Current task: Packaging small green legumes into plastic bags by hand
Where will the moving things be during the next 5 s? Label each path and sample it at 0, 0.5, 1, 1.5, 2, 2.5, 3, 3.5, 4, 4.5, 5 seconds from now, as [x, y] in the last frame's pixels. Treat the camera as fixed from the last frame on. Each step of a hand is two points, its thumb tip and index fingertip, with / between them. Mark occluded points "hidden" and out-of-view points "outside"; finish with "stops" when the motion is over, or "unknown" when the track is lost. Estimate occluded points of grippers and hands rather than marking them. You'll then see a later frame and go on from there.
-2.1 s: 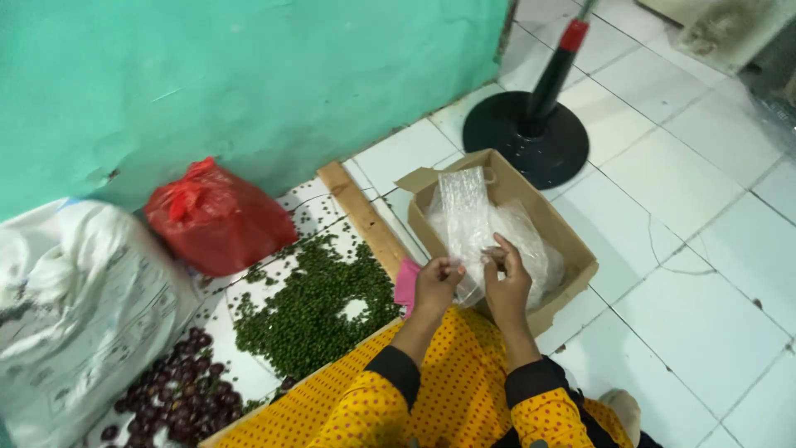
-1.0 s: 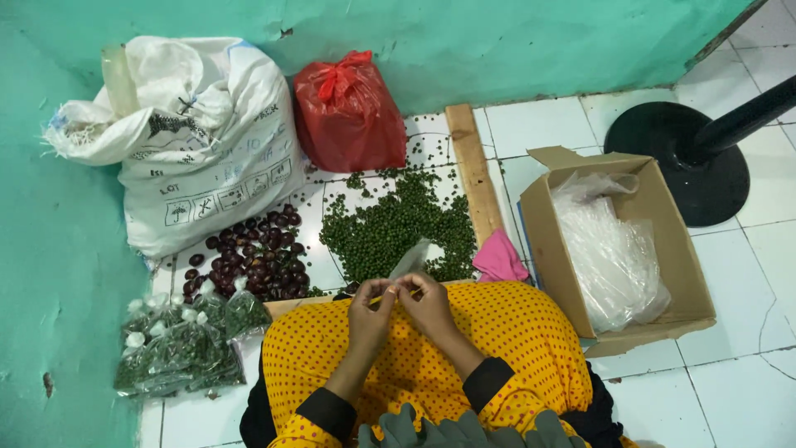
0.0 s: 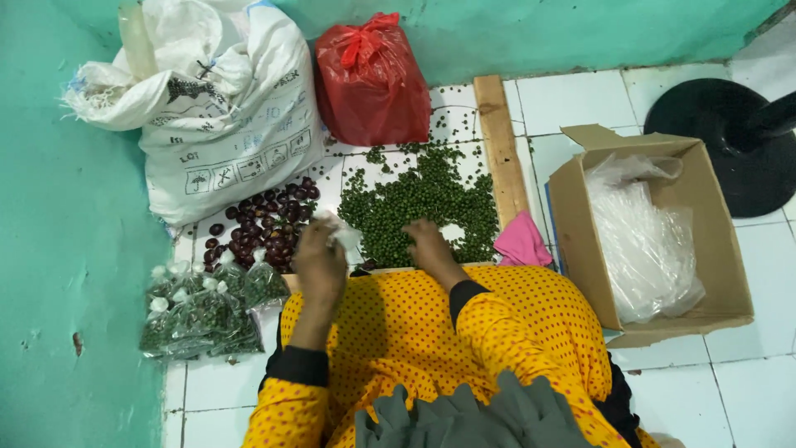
small clear plastic bag: [346, 238] [379, 236] [376, 232] [365, 234] [383, 239] [386, 236] [352, 221] [386, 236] [394, 233] [330, 217] [371, 226]
left hand: [334, 243]/[337, 232] [383, 242]/[383, 232] [397, 242]/[390, 224] [361, 240]/[355, 221] [383, 247]/[375, 229] [391, 242]/[384, 224] [346, 232]/[340, 208] [386, 244]/[378, 225] [402, 242]/[395, 222] [332, 235]/[324, 211] [410, 243]/[404, 229]
right hand: [412, 248]/[403, 230] [430, 241]/[428, 232] [407, 231]/[402, 217] [432, 257]/[430, 237] [428, 261]/[428, 252] [427, 228]/[425, 217] [445, 217]/[441, 211] [441, 244]/[441, 240] [434, 220]/[429, 210] [450, 214]/[443, 206] [444, 251]/[441, 243]

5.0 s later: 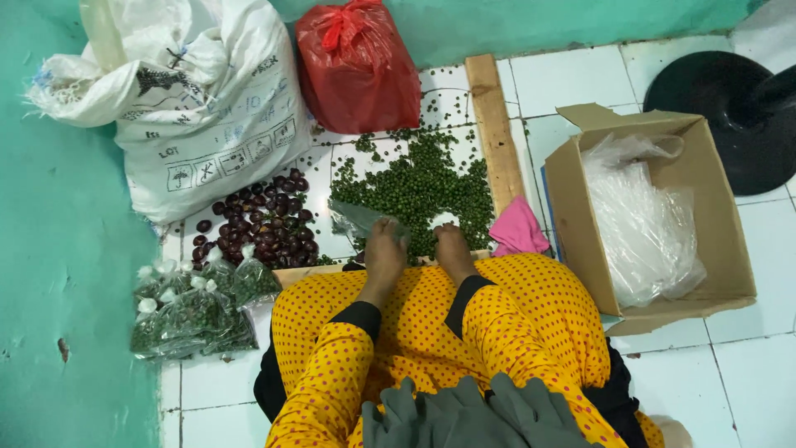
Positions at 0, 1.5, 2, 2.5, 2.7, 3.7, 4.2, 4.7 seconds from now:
small clear plastic bag: [361, 220] [357, 217] [354, 217] [350, 199] [358, 212] [356, 213] [356, 213] [356, 223]
left hand: [402, 237]/[395, 222] [390, 246]/[387, 226] [393, 248]/[392, 224] [368, 213]/[349, 193] [391, 240]/[385, 216] [388, 239]/[384, 220] [388, 243]/[385, 218] [393, 248]/[387, 219]
right hand: [438, 243]/[435, 234] [440, 245]/[436, 237] [397, 234]/[394, 225] [420, 261]/[413, 262] [434, 226]/[433, 219] [436, 224]/[439, 217] [426, 229]/[430, 221] [400, 238]/[389, 233]

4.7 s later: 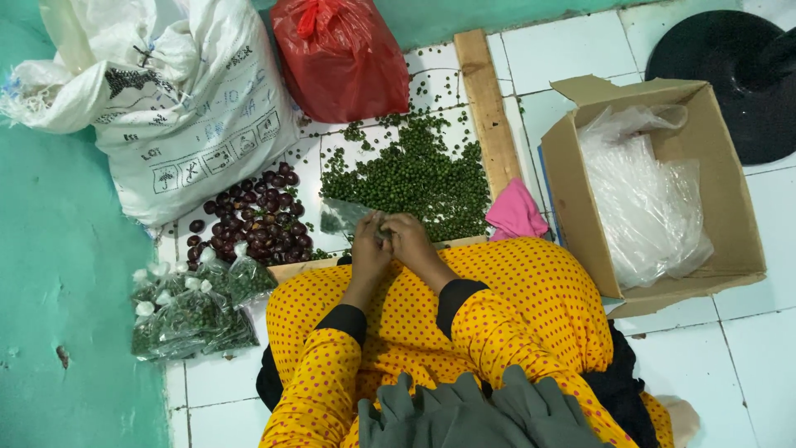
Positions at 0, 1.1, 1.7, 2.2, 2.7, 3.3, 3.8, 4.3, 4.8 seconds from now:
small clear plastic bag: [347, 217] [353, 216] [297, 209] [348, 216] [356, 222] [327, 211] [349, 211] [352, 213] [335, 212]
left hand: [386, 240]/[379, 211] [392, 234]/[385, 208] [300, 221]/[272, 197] [382, 236]/[372, 210] [397, 242]/[391, 215] [342, 223]/[324, 199] [375, 240]/[363, 211] [386, 245]/[381, 215] [343, 229]/[323, 204]
right hand: [393, 230]/[381, 225] [421, 214]/[420, 204] [447, 234]/[454, 216] [440, 219]/[442, 213] [402, 224]/[399, 210] [447, 230]/[444, 215] [430, 234]/[431, 226] [396, 231]/[395, 224] [440, 225]/[444, 214]

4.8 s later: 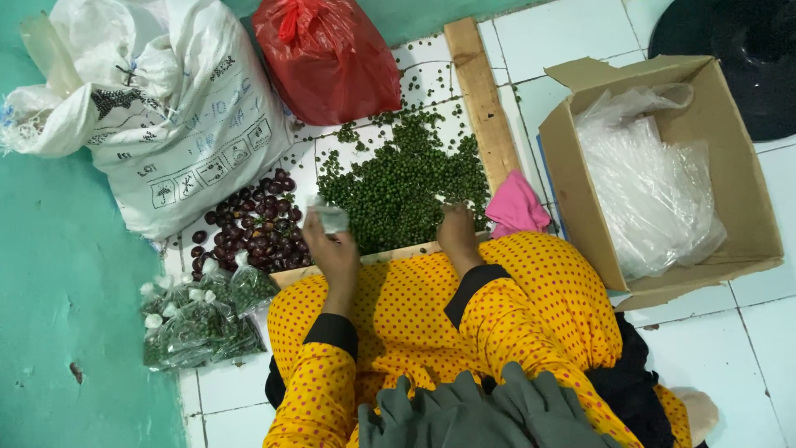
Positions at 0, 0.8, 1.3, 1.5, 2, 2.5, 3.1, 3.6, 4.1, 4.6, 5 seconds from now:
small clear plastic bag: [328, 217] [345, 235] [342, 235] [346, 230] [329, 216] [345, 218] [333, 221] [340, 221] [351, 223] [347, 223] [322, 219]
left hand: [337, 233]/[315, 209] [379, 245]/[371, 213] [383, 245]/[378, 214] [368, 240]/[352, 211] [344, 230]/[331, 201] [377, 248]/[371, 218] [345, 232]/[325, 206] [363, 236]/[349, 210] [385, 243]/[377, 215] [381, 245]/[369, 223] [336, 233]/[315, 213]
right hand: [440, 222]/[443, 210] [420, 219]/[420, 213] [388, 231]/[379, 225] [421, 208]/[411, 201] [429, 228]/[426, 214] [413, 220]/[413, 210] [432, 211]/[428, 201] [431, 233]/[425, 223] [400, 224]/[398, 217] [427, 216]/[420, 210] [429, 234]/[424, 223]

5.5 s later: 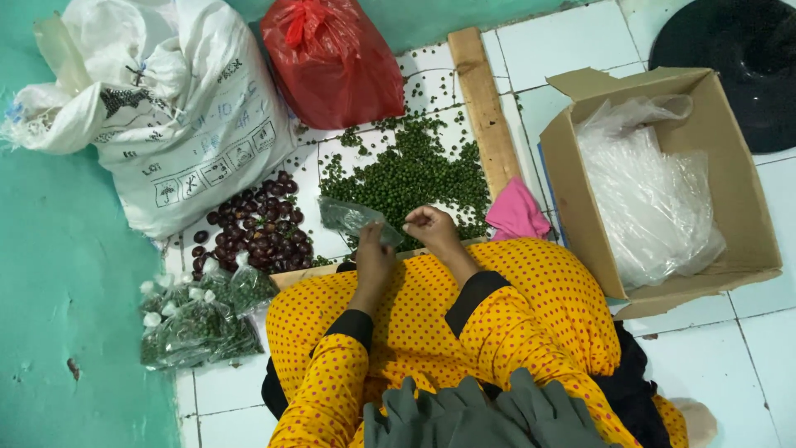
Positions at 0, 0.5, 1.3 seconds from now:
right hand: [405, 228]/[406, 217] [426, 214]/[423, 208] [423, 228]/[418, 226]

